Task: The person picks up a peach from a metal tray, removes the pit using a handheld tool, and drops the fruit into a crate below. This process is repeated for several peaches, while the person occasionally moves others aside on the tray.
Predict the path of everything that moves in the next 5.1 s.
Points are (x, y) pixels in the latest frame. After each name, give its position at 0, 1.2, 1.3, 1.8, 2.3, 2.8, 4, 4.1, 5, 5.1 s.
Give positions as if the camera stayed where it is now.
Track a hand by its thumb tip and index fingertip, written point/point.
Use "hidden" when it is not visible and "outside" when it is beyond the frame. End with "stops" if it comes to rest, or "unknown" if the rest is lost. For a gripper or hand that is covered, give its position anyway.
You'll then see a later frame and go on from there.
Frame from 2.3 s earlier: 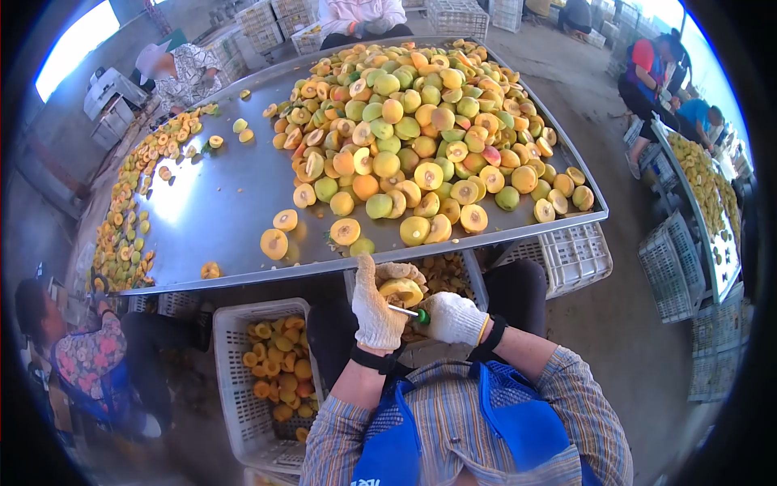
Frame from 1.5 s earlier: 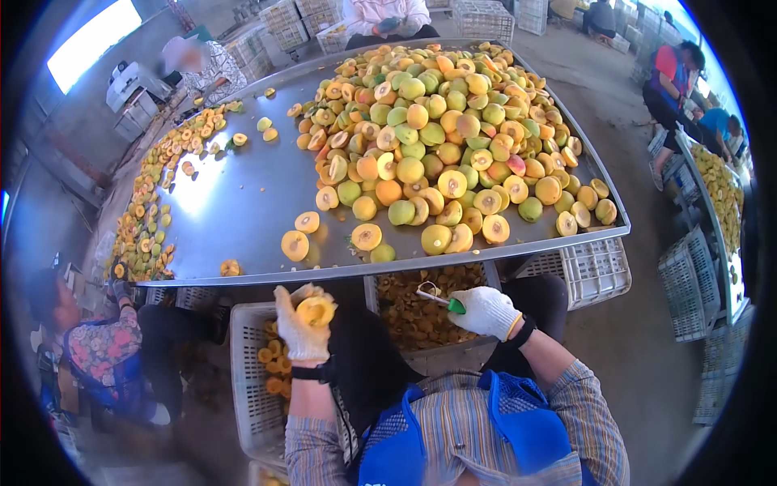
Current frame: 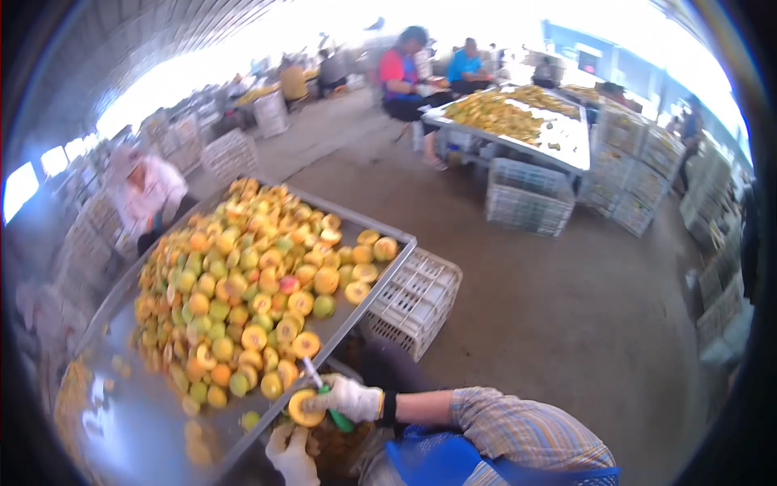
green-handled pitting tool: (323, 389) (323, 404) (323, 406) (320, 408) (334, 386) (322, 401) (329, 415) (332, 414) (329, 430) (329, 430)
yellow-orange peach half: (306, 407) (316, 421) (316, 423) (308, 421) (318, 394) (314, 420) (285, 446) (285, 447) (302, 431) (303, 431)
left hand: (303, 425)/(299, 420) (319, 433)/(316, 445) (318, 433)/(315, 446) (314, 431)/(313, 445) (311, 436)/(292, 427) (283, 429)/(292, 423) (253, 444)/(275, 430) (255, 443)/(274, 429) (264, 431)/(283, 414) (264, 431)/(283, 415)
right hand: (305, 405)/(298, 394) (322, 422)/(303, 411) (322, 423)/(304, 412) (315, 423)/(307, 413) (313, 389)/(304, 385) (319, 426)/(307, 411) (336, 427)/(332, 416) (337, 426)/(337, 415) (335, 437)/(328, 425) (335, 438)/(330, 426)

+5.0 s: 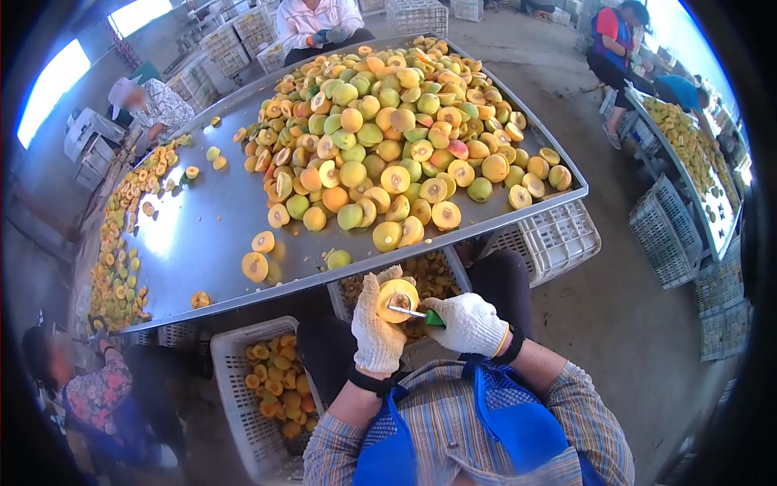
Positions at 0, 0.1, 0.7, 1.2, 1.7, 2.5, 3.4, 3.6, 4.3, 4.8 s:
green-handled pitting tool: (427, 316) (428, 316) (423, 316) (420, 317) (416, 328) (410, 339) (414, 309) (415, 300) (402, 324) (421, 313)
yellow-orange peach half: (396, 300) (396, 301) (387, 303) (391, 305) (394, 313) (392, 318) (281, 327) hidden hidden hidden
small green peach half: (338, 259) (338, 259) (338, 259) (338, 259) (338, 259) (338, 259) (338, 259) (338, 259) (321, 252) (370, 292)
left hand: (363, 281)/(394, 273) (363, 281)/(393, 274) (350, 282)/(383, 277) (349, 286)/(385, 281) (353, 284)/(390, 288) (361, 276)/(401, 300) (251, 306)/(270, 303) (286, 287)/(266, 283) (317, 246)/(322, 235) (330, 272)/(376, 268)
right hand: (429, 327)/(429, 310) (429, 328)/(430, 313) (418, 328)/(419, 308) (423, 324)/(424, 318) (416, 339)/(424, 334) (401, 353)/(397, 338) (419, 318)/(425, 313) (423, 305)/(428, 302) (411, 336)/(410, 327) (413, 326)/(411, 304)

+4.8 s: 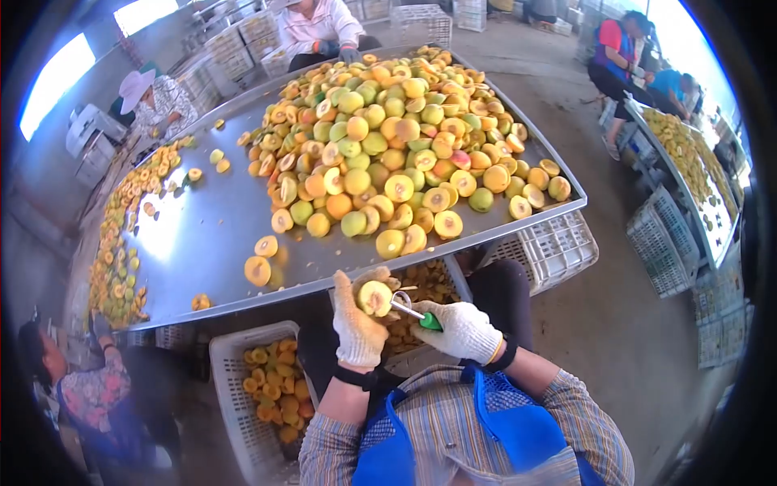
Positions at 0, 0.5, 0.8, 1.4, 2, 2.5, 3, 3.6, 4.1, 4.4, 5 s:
green-handled pitting tool: (424, 318) (421, 329) (419, 330) (409, 353) (419, 313) (411, 326) (417, 327) (430, 325) (432, 327) (436, 335) (422, 343)
small green peach half: (374, 298) (392, 312) (396, 314) (386, 327) hidden hidden hidden hidden hidden hidden hidden
large yellow peach half: (390, 243) (390, 243) (390, 243) (390, 243) (390, 243) (373, 244) (360, 291) (400, 312) (405, 321) (416, 325) (411, 318)
left hand: (335, 277)/(380, 274) (355, 282)/(399, 290) (367, 281)/(405, 296) (358, 283)/(395, 330) (331, 279)/(313, 268) (379, 235)/(372, 225) (333, 274)/(366, 272) (363, 285)/(402, 284) (381, 289)/(411, 298) (403, 291)/(420, 305) (392, 275)/(423, 296)
right hand: (416, 331)/(414, 310) (418, 342)/(418, 327) (421, 340)/(421, 334) (402, 381)/(389, 370) (422, 324)/(426, 319) (420, 333)/(418, 327) (417, 340)/(415, 322) (433, 334)/(426, 314) (445, 330)/(434, 322) (448, 339)/(436, 329) (419, 362)/(431, 355)

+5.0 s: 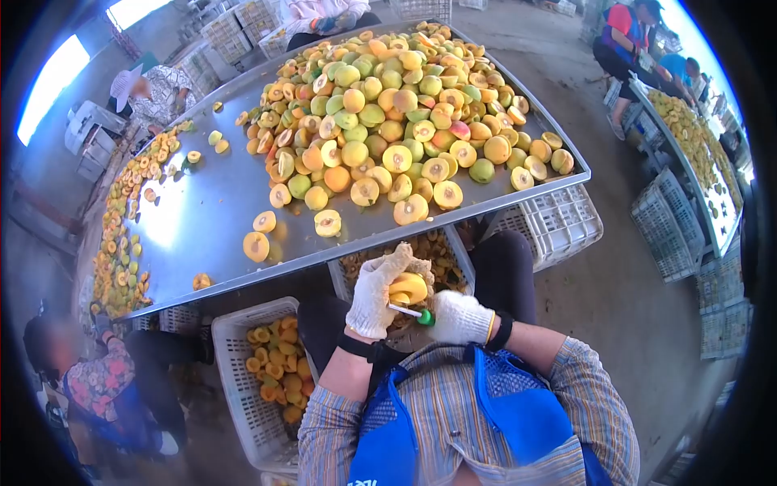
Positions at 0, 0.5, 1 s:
green-handled pitting tool: (421, 316) (426, 293) (416, 313)
large yellow peach half: (408, 288) (302, 301) hidden
left hand: (388, 243)/(420, 265) (286, 279)/(291, 278) (424, 211)/(413, 187)
right hand: (418, 335)/(431, 329) (428, 309)/(433, 304) (427, 319)/(423, 316)

